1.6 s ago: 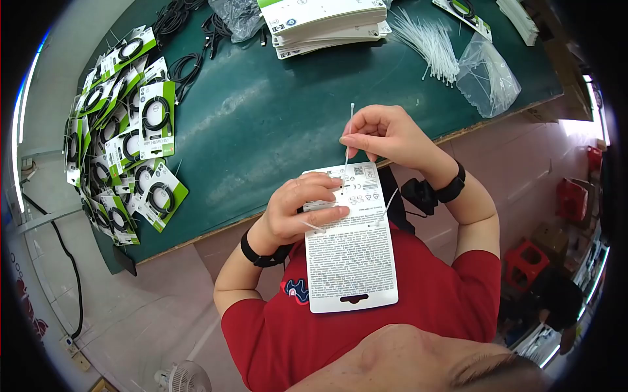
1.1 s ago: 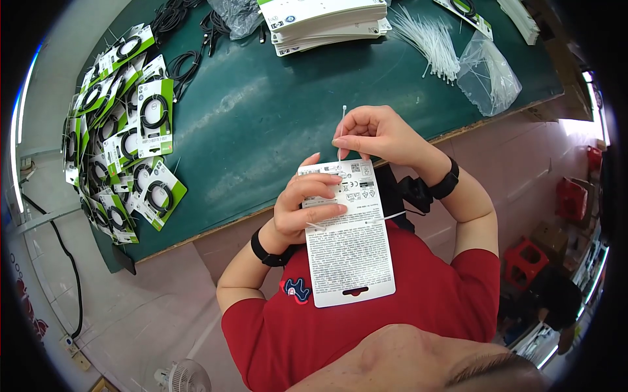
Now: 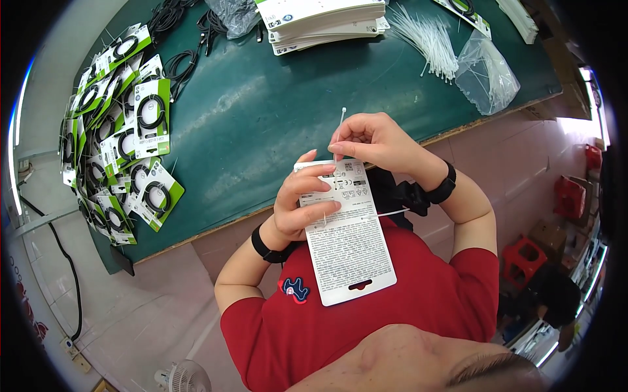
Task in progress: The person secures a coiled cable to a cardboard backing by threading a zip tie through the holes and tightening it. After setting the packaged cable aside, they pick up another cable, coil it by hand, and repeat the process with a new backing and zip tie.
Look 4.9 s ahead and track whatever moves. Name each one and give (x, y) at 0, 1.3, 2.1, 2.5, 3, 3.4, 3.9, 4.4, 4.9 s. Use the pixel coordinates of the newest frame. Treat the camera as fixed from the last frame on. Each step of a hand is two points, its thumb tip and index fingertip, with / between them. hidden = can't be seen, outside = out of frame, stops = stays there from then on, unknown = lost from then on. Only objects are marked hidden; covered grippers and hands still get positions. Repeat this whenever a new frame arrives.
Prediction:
green and white cardboard backing: (346, 231) (350, 229) (354, 227) (355, 223) (358, 227) (355, 223) (356, 225) (359, 224) (293, 126)
white zip tie: (339, 131) (343, 138) (348, 136) (352, 130) (336, 141) (344, 140) (337, 152) (337, 141) (328, 166)
left hand: (341, 220)/(338, 208) (344, 215)/(345, 200) (352, 215)/(352, 199) (342, 206)/(346, 193) (345, 210)/(350, 199) (348, 214)/(347, 204) (346, 213)/(347, 204) (335, 198)/(347, 189) (306, 167)/(300, 150)
right hand: (335, 151)/(335, 151) (341, 157)/(341, 155) (346, 157)/(344, 152) (348, 156)/(349, 155) (347, 168)/(347, 162) (349, 168)/(350, 166) (347, 180)/(349, 176) (347, 172)/(349, 171) (361, 163)/(356, 154)

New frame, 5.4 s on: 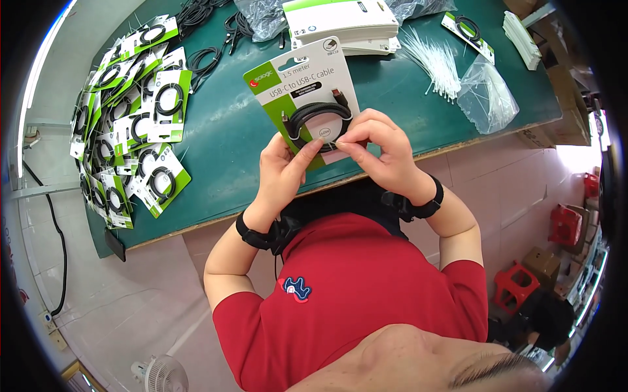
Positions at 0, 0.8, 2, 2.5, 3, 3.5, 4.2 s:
green and white cardboard backing: (308, 103) (291, 105) (302, 97) (310, 96) (354, 128) (324, 99) (317, 118)
coiled black cable: (319, 122) (304, 115) (316, 110) (318, 115) (324, 118) (330, 121) (322, 120)
white zip tie: (334, 144) (328, 133) (333, 126) (324, 133) (334, 141) (343, 149) (342, 134)
left hand: (316, 144)/(312, 133) (307, 131)/(304, 125) (314, 125)/(311, 118) (310, 134)/(302, 121) (313, 142)/(314, 131) (323, 136)/(317, 126) (319, 132)/(325, 132)
right hand: (343, 146)/(346, 143) (338, 142)/(335, 134) (339, 126)/(338, 115) (339, 136)/(331, 134) (341, 145)/(337, 143) (352, 166)/(352, 163) (355, 137)/(353, 133)

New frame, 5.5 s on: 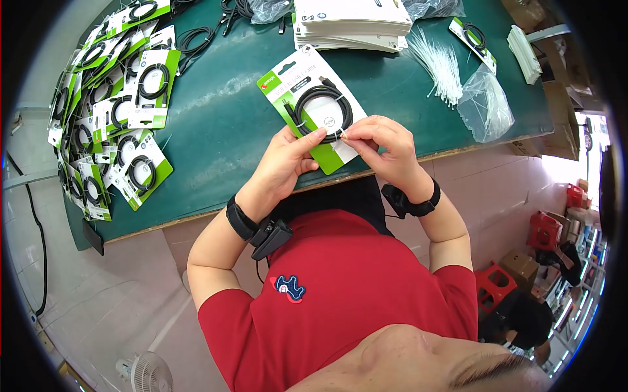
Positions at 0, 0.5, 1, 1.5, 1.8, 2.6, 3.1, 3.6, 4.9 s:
green and white cardboard backing: (314, 108) (307, 105) (330, 114) (333, 128) (323, 137) (71, 44) (87, 25) stops
coiled black cable: (322, 114) (314, 112) (329, 120) (330, 134) (322, 146) (72, 42) (86, 26) stops
white zip tie: (339, 135) (333, 138) (338, 150) (335, 160) (329, 174) hidden hidden hidden hidden
bunch of black cables: outside outside outside outside outside outside outside outside (232, 7)
left hand: (321, 129)/(324, 126) (313, 127)/(314, 122) (322, 138)/(328, 129) (321, 151)/(331, 142) (314, 165)/(322, 154) (77, 44)/(77, 50) outside outside outside
right hand: (350, 142)/(350, 137) (360, 140)/(358, 131) (359, 151)/(357, 134) (361, 162)/(359, 146) (356, 174)/(358, 162) (390, 142)/(394, 142) (378, 93)/(382, 94) (371, 70)/(372, 69) (376, 76)/(379, 76)

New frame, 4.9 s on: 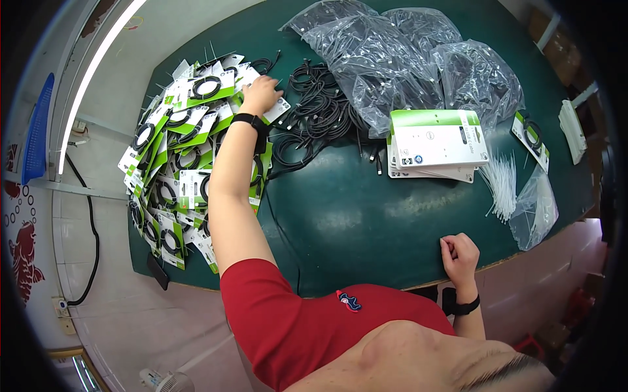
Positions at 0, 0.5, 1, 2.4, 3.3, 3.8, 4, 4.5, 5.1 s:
coiled black cable: (262, 66) (262, 66) (259, 61) (384, 339) (403, 374) (364, 363) (344, 331) (359, 300) (452, 296)
packaged cable on card: (265, 100) (250, 127) hidden (248, 129) stops
left hand: (283, 87)/(278, 79) (260, 116)/(252, 109) (269, 68)/(266, 59) (359, 313)/(364, 313) (391, 361)/(396, 356) (379, 324)/(387, 314) (366, 305)/(377, 301) (375, 282)/(391, 295) (433, 272)/(427, 241)
right hand: (445, 240)/(447, 243) (447, 238)/(448, 240) (446, 230)/(448, 233) (429, 315)/(428, 309) (422, 351)/(419, 342) (375, 357)/(372, 360) (369, 337)/(366, 333) (383, 275)/(371, 276) (462, 268)/(442, 274)

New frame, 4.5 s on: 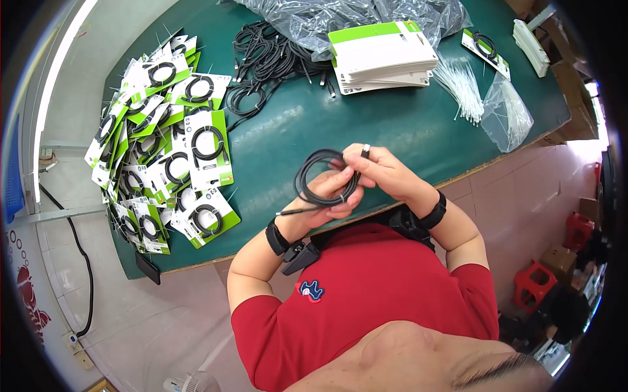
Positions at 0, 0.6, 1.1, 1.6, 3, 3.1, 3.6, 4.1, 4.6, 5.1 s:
coiled black cable: (326, 178) (428, 152) (431, 152) (414, 160) (405, 169) (404, 166) (397, 164) (404, 163) (401, 164) (399, 172)
left hand: (345, 168)/(369, 182) (405, 142)/(388, 115) (396, 139)/(397, 120) (381, 143)/(385, 123) (396, 165)/(392, 139) (398, 161)/(391, 135) (386, 152)/(380, 133) (392, 165)/(385, 139) (375, 152)/(380, 133) (380, 161)/(389, 149)
right hand: (349, 156)/(340, 166) (437, 133)/(418, 148) (452, 130)/(423, 115) (424, 142)/(401, 129) (405, 159)/(397, 141) (404, 154)/(395, 137) (397, 157)/(389, 139) (405, 149)/(396, 139) (406, 141)/(401, 166) (400, 149)/(409, 178)

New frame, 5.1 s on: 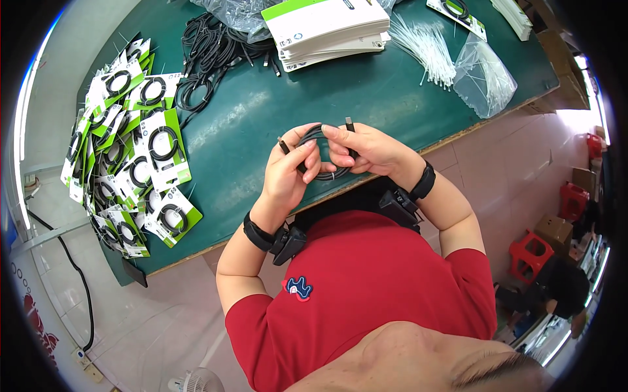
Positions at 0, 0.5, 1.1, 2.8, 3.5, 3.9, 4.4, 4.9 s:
coiled black cable: (324, 152) (324, 147) (314, 143) (369, 151) (464, 89) (338, 152) (326, 159) (341, 149)
green and white cardboard backing: (325, 18) (325, 18) (325, 18) (325, 18) (329, 58) (336, 159) (327, 164) (336, 156)
left hand: (308, 140)/(321, 125) (314, 137)/(323, 126) (286, 123)/(302, 115) (359, 101)/(368, 104) (326, 87)/(337, 62) (337, 186)/(344, 176) (328, 191)/(333, 184) (340, 181)/(348, 170)
right hand: (329, 123)/(346, 156) (334, 109)/(349, 142) (330, 104)/(329, 138) (397, 184)/(403, 181) (455, 121)/(468, 122) (351, 169)/(353, 165) (351, 177)/(350, 173) (362, 171)/(360, 165)

